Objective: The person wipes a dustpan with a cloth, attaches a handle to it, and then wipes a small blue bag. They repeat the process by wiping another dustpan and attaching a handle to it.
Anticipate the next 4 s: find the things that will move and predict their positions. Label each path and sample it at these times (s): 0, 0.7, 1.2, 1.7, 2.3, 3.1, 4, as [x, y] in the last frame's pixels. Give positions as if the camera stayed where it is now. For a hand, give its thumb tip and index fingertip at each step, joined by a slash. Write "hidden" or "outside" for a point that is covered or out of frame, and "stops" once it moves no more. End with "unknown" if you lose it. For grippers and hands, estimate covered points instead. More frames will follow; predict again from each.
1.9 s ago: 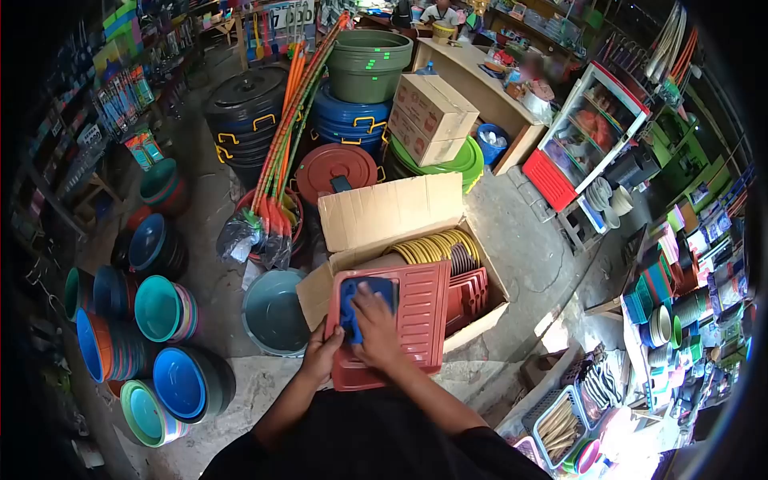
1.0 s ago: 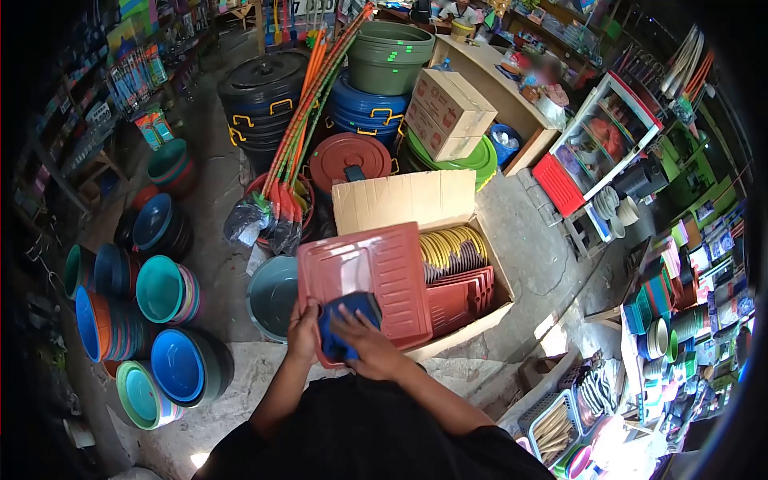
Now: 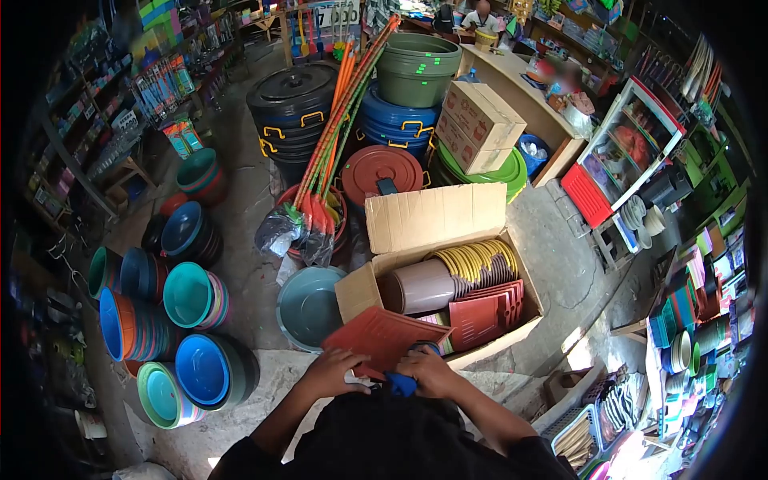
red plastic dustpan: [384, 340] [398, 354] [380, 340] [377, 308] [365, 312] [394, 346] [385, 338]
blue cloth: [406, 376] [423, 335] [404, 317] [373, 347] [450, 318] [434, 289] [382, 373]
left hand: [369, 382]/[366, 353] [367, 352]/[372, 360] [361, 342]/[367, 354] [344, 310]/[357, 310] [312, 308]/[335, 303] [335, 328]/[351, 325] [347, 346]/[355, 341]
right hand: [411, 389]/[395, 373] [415, 359]/[414, 330] [396, 338]/[398, 310] [369, 391]/[350, 354] [438, 332]/[446, 304] [421, 309]/[424, 279] [384, 381]/[376, 364]

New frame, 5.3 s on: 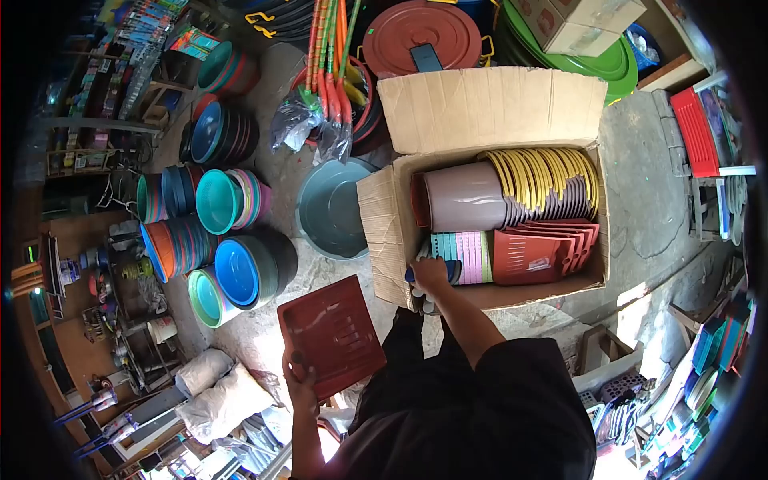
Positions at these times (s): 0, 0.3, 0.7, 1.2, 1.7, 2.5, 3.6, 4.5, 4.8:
red plastic dustpan: [332, 336] [323, 322] [310, 293] [295, 292] [291, 293] [274, 298] [288, 296] [285, 287] [275, 296]
blue cloth: [432, 272] [458, 273] [547, 419] [495, 449] [510, 429] [492, 458] [330, 343] [456, 326] [534, 330]
white dustpan handle: [420, 288] [428, 264] [436, 344] [356, 338] [374, 335] [358, 359] [384, 380] [418, 314] [412, 317]
left hand: [314, 372]/[289, 351] [307, 352]/[284, 332] [299, 316]/[279, 292] [283, 319]/[266, 291] [275, 321]/[253, 292] [271, 321]/[248, 297] [301, 336]/[276, 309] [297, 333]/[270, 304] [292, 336]/[264, 312]
right hand: [413, 281]/[414, 268] [447, 282]/[457, 260] [549, 414]/[563, 397] [524, 466]/[533, 436] [539, 430]/[545, 410] [506, 469]/[521, 445] [338, 363]/[334, 329] [454, 335]/[454, 313] [524, 347]/[531, 317]

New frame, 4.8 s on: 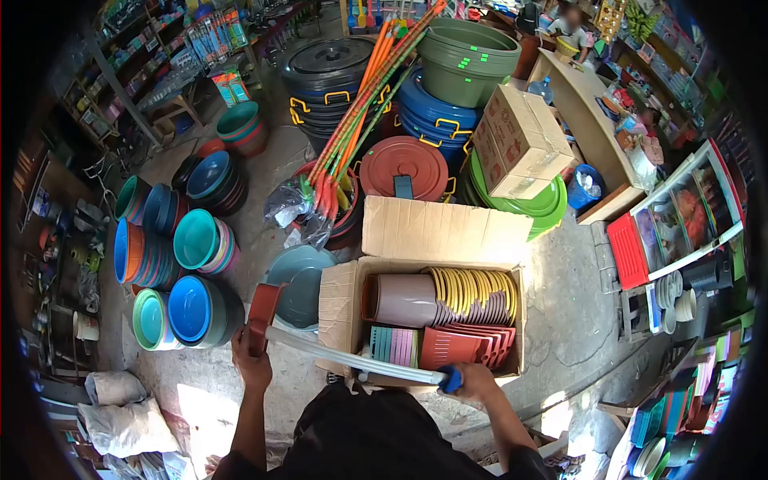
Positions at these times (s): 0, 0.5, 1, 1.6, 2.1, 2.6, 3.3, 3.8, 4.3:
red plastic dustpan: [262, 316] [228, 352] [229, 402] [201, 433] [173, 460] [197, 477] outside outside outside
blue cloth: [450, 380] [428, 341] [261, 358] [131, 339] [83, 373] [91, 451] hidden outside outside
white dustpan handle: [358, 361] [327, 360] [256, 382] [179, 383] [130, 414] [134, 466] outside outside outside
left hand: [262, 352]/[249, 324] [231, 379]/[207, 363] [194, 420]/[184, 408] [159, 442]/[162, 450] [141, 465]/[141, 472] outside outside outside outside
right hand: [443, 392]/[448, 372] [422, 328]/[425, 326] [252, 348]/[255, 336] [128, 342]/[129, 333] [84, 377]/[84, 375] [95, 455]/[97, 455] unknown

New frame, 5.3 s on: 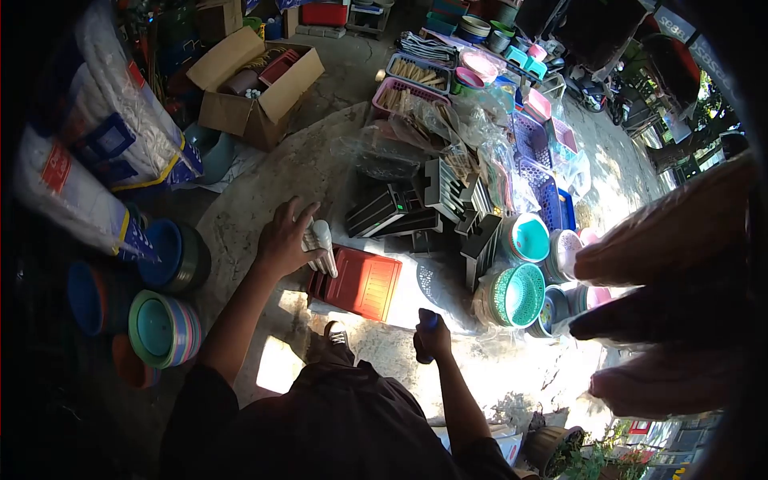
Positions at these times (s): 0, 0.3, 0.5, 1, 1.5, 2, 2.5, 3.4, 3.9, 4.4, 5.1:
blue cloth: [426, 329] [453, 429] [427, 406] [361, 337] [270, 339] [273, 262] [247, 127] [288, 51] [291, 67] [271, 44] [261, 53]
red plastic dustpan: [277, 67] [277, 67] [277, 67] [277, 67] [277, 67] [277, 67] [277, 67] [277, 67] [282, 81] [268, 53] [252, 73]
left hand: [321, 254]/[317, 210] [306, 330]/[296, 312] [280, 425]/[276, 422] [227, 402]/[225, 400] [176, 358]/[178, 357] [158, 245]/[159, 247] [167, 198]/[168, 200] [211, 101]/[209, 106] [236, 95]/[231, 99] [249, 56]/[244, 62] [239, 67]/[229, 70]
right hand: [417, 327]/[429, 317] [444, 428]/[450, 429] [429, 449]/[441, 448] [357, 333]/[355, 325] [260, 328]/[270, 328] [272, 254]/[281, 255] [246, 126]/[254, 122] [281, 50]/[290, 49] [285, 66]/[291, 65] [273, 45]/[269, 43] [263, 54]/[259, 52]

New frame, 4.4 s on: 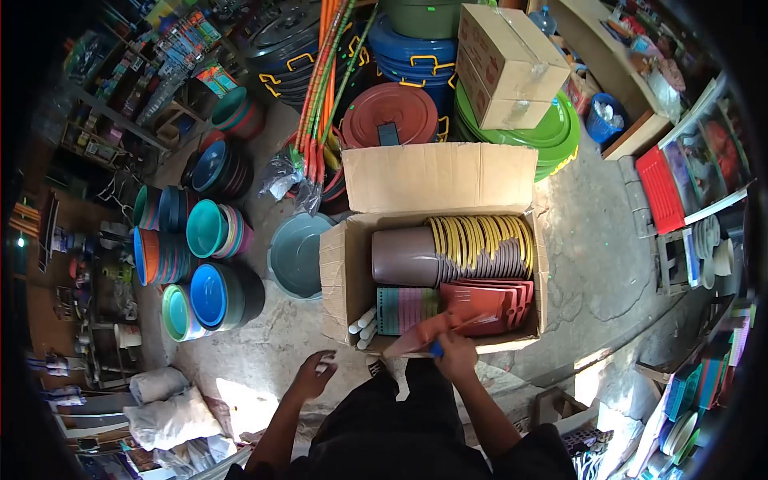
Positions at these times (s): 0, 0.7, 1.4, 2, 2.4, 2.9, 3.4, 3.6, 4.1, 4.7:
blue cloth: [438, 348] [344, 396] [350, 362] [431, 299] [355, 333] [427, 329] [377, 329] [433, 311] [375, 378] [321, 356]
red plastic dustpan: [434, 330] [344, 361] [398, 347] [399, 344] [400, 323] [333, 312] [374, 330] [347, 322] [353, 333] [372, 318]
left hand: [336, 367]/[333, 355] [297, 374]/[293, 349] [331, 365]/[336, 347] [348, 364]/[352, 347] [336, 349]/[340, 331] [279, 344]/[281, 328] [319, 354]/[322, 334] [298, 353]/[296, 332] [312, 361]/[307, 333] [308, 346]/[324, 347]
right hand: [437, 353]/[439, 340] [345, 401]/[347, 389] [342, 387]/[331, 352] [420, 316]/[438, 281] [336, 357]/[336, 322] [425, 353]/[413, 325] [386, 359]/[359, 331] [428, 327]/[430, 292] [382, 395]/[359, 383] [339, 384]/[312, 354]

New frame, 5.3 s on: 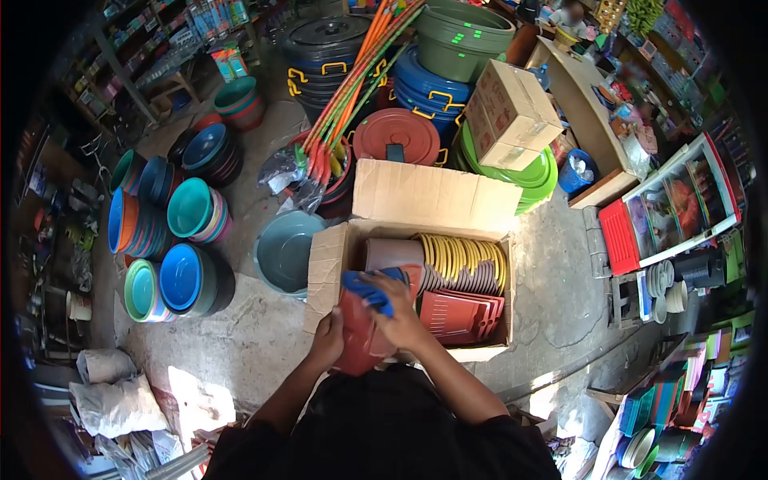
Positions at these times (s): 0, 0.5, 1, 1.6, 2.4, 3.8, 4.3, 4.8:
blue cloth: [373, 289] [360, 327] [420, 314] [369, 346] [430, 277] [354, 315] [474, 316] [537, 331]
red plastic dustpan: [370, 326] [346, 285] [363, 305] [367, 300] [359, 330] [261, 346] [284, 302] [315, 268]
white dustpan handle: hidden hidden hidden hidden hidden [346, 320] [382, 302] [397, 297]
left hand: [334, 307]/[352, 315] [323, 279]/[333, 277] [310, 301]/[330, 297] [315, 306]/[336, 301] [337, 342]/[336, 343] [253, 368]/[238, 358] [269, 319]/[257, 306] [290, 290]/[280, 275]
right hand: [370, 305]/[370, 279] [362, 366]/[344, 331] [402, 323]/[408, 302] [361, 361]/[362, 329] [428, 278]/[422, 279] [342, 312]/[355, 308] [457, 324]/[462, 307] [539, 322]/[538, 314]

